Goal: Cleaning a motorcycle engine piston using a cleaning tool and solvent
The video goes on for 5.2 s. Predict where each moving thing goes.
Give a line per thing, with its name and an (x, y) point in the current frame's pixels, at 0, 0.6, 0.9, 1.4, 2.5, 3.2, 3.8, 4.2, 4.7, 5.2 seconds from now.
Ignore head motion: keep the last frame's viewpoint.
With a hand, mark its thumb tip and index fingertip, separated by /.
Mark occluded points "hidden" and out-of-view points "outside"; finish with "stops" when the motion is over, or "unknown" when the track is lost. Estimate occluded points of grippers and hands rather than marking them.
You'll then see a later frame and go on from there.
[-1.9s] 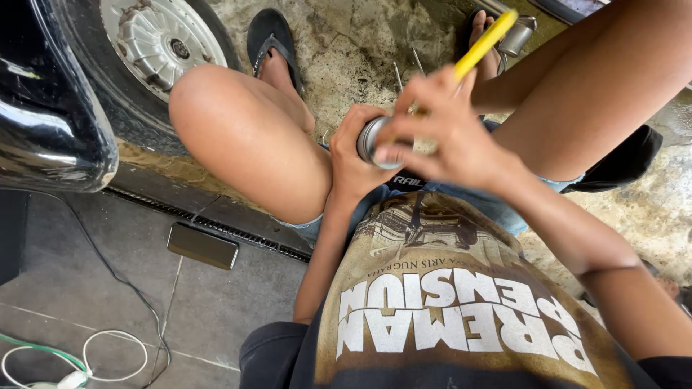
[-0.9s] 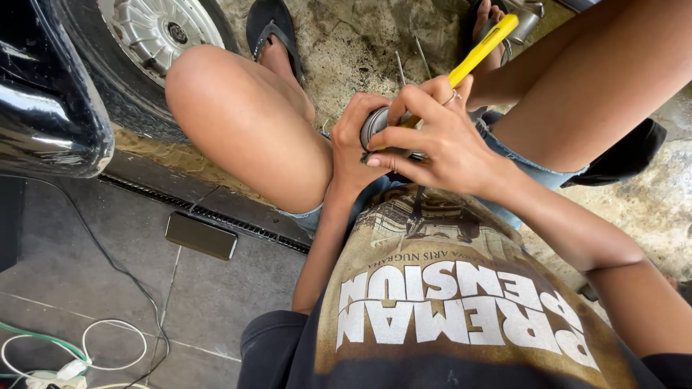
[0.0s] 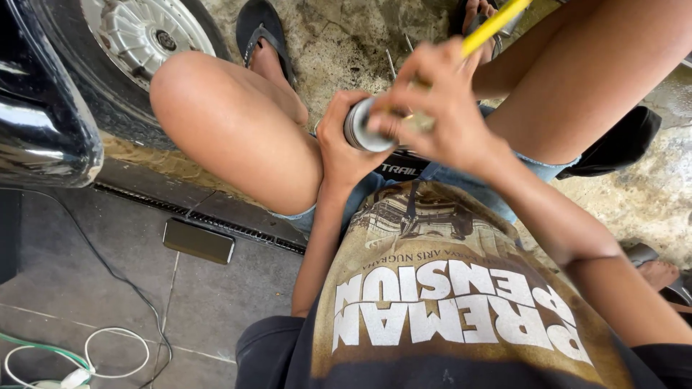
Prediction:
silver engine piston: (368, 125) (352, 119) (351, 122) (359, 121) (360, 123) (353, 121) (354, 121) (369, 127) (365, 127) (361, 120)
yellow-handled cleaning tool: (472, 43) (464, 34) (470, 40) (491, 37) (486, 27) (447, 65) (443, 54) (456, 19) (457, 46) (441, 65)
left hand: (399, 129)/(371, 103) (386, 124)/(355, 99) (390, 125)/(356, 101) (390, 126)/(359, 100) (393, 126)/(362, 100) (374, 119)/(360, 102) (381, 125)/(363, 104) (395, 127)/(365, 102) (398, 127)/(373, 104) (382, 117)/(373, 105)
right hand: (369, 126)/(372, 108) (358, 113)/(361, 95) (362, 124)/(368, 105) (377, 110)/(382, 91) (379, 116)/(384, 90) (364, 164)/(361, 145) (356, 158)/(358, 134) (357, 100)/(361, 85) (362, 142)/(366, 124) (357, 164)/(362, 141)

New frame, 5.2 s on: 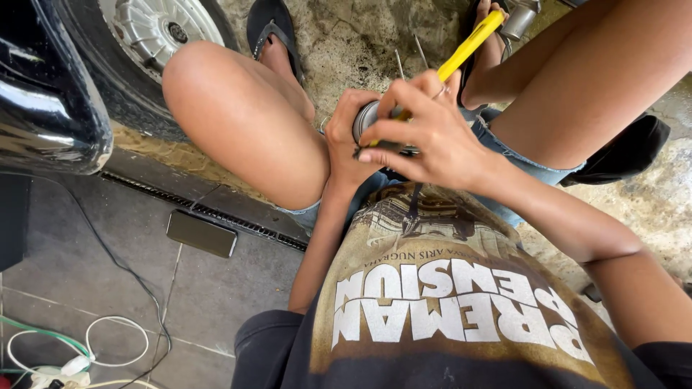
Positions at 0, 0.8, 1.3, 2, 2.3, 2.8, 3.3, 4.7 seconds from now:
yellow-handled cleaning tool: (449, 68) (450, 66) (468, 49) (462, 61) (481, 37) (464, 60) (458, 73) (456, 55)
left hand: (387, 118)/(379, 106) (383, 116)/(380, 104) (403, 126)/(379, 103) (395, 126)/(364, 101) (396, 123)/(366, 96) (391, 140)/(360, 102) (386, 126)/(359, 104) (393, 133)/(365, 102)
right hand: (361, 163)/(367, 141) (362, 161)/(367, 142) (372, 140)/(376, 121) (370, 142)/(373, 122) (379, 113)/(386, 94) (373, 147)/(374, 129) (375, 158)/(374, 140) (363, 148)/(367, 130)

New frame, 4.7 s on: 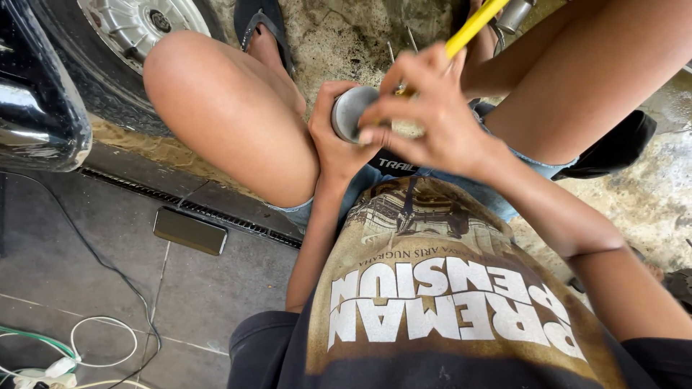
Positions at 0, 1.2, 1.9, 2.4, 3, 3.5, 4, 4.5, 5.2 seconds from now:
silver engine piston: (353, 112) (361, 119) (373, 122) (374, 122) (375, 117) (375, 119) (371, 119) (365, 116) (369, 120)
yellow-handled cleaning tool: (456, 44) (474, 33) (473, 19) (462, 21) (482, 14) (471, 20) (461, 32) (449, 45) (464, 32)
right hand: (359, 142)/(363, 123) (366, 125)/(370, 104) (363, 102)/(371, 82) (364, 106)/(365, 85) (369, 88)/(382, 71) (367, 95)/(373, 81) (374, 115)/(373, 102) (371, 146)/(371, 124) (371, 126)/(372, 107)

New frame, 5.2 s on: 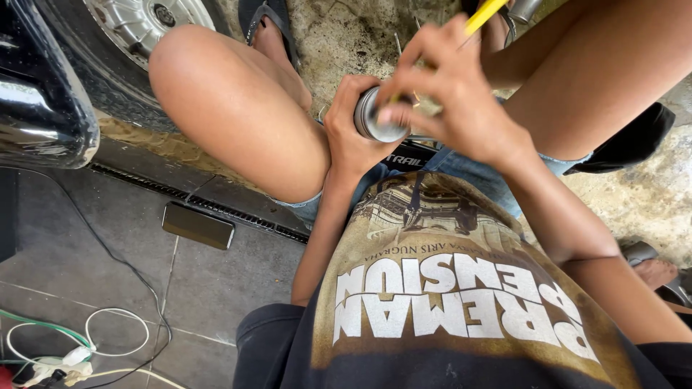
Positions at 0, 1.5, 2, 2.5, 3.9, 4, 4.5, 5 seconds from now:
silver engine piston: (375, 115) (384, 117) (372, 113) (375, 113) (383, 128) (367, 118) (374, 111) (387, 125)
yellow-handled cleaning tool: (475, 23) (448, 40) (456, 48) (462, 37) (403, 100) (422, 47) (441, 24) (408, 91)
left hand: (408, 115)/(381, 89) (412, 119)/(384, 95) (404, 119)/(383, 92) (407, 117)/(382, 91) (412, 123)/(385, 96) (376, 106)/(380, 103) (397, 117)/(383, 97) (412, 120)/(387, 98)
right hand: (377, 122)/(379, 101) (370, 136)/(369, 118) (376, 144)/(374, 122) (382, 136)/(378, 116) (369, 84)/(387, 100) (358, 118)/(385, 137) (355, 106)/(384, 123) (365, 79)/(396, 98)

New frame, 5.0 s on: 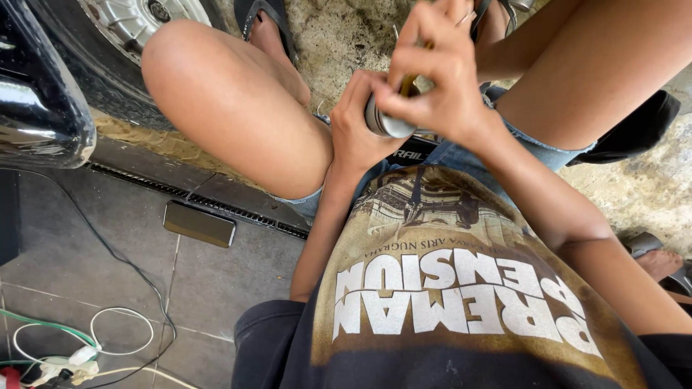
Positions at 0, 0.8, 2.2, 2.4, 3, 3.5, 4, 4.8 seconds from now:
silver engine piston: (387, 118) (395, 121) (395, 117) (379, 107) (380, 121) (372, 110) (381, 125) (390, 119)
yellow-handled cleaning tool: (409, 82) (417, 78) (421, 71) (449, 32) (453, 17) (432, 45) (463, 11) (421, 73)
left hand: (413, 112)/(387, 90) (412, 117)/(389, 81) (412, 117)/(391, 85) (396, 109)/(388, 89) (411, 116)/(388, 90) (384, 101)/(387, 86) (414, 119)/(383, 90) (406, 114)/(386, 87)
right hand: (365, 71)/(396, 90) (385, 65)/(411, 82) (389, 59)/(412, 71) (363, 101)/(399, 115) (371, 90)/(394, 106) (363, 118)/(394, 134) (370, 71)/(388, 92) (389, 64)/(408, 77)

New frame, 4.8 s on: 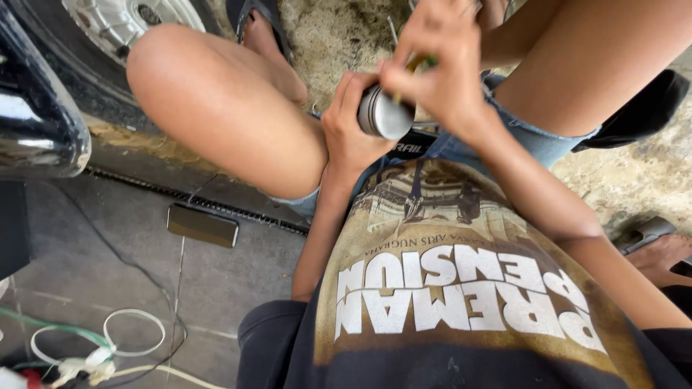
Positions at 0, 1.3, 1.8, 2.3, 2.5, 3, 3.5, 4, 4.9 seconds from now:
silver engine piston: (385, 113) (355, 98) (348, 99) (357, 87) (360, 90) (368, 94) (361, 93) stops
yellow-handled cleaning tool: (414, 65) (400, 62) (417, 49) (429, 23) (446, 13) outside (455, 10) (446, 26) (437, 30)
left hand: (401, 107)/(379, 81) (377, 92)/(345, 77) (352, 97)/(347, 83) (378, 83)/(345, 66) (386, 88)/(350, 69) (388, 88)/(357, 71) (387, 91)/(352, 71) (382, 90)/(351, 72) (389, 85)/(352, 74)
right hand: (381, 57)/(400, 69) (367, 53)/(387, 66) (339, 117)/(366, 131) (365, 81)/(380, 95) (370, 69)/(389, 86) (395, 30)/(413, 46) (381, 67)/(396, 81) (371, 85)/(388, 96) (362, 93)/(382, 104)

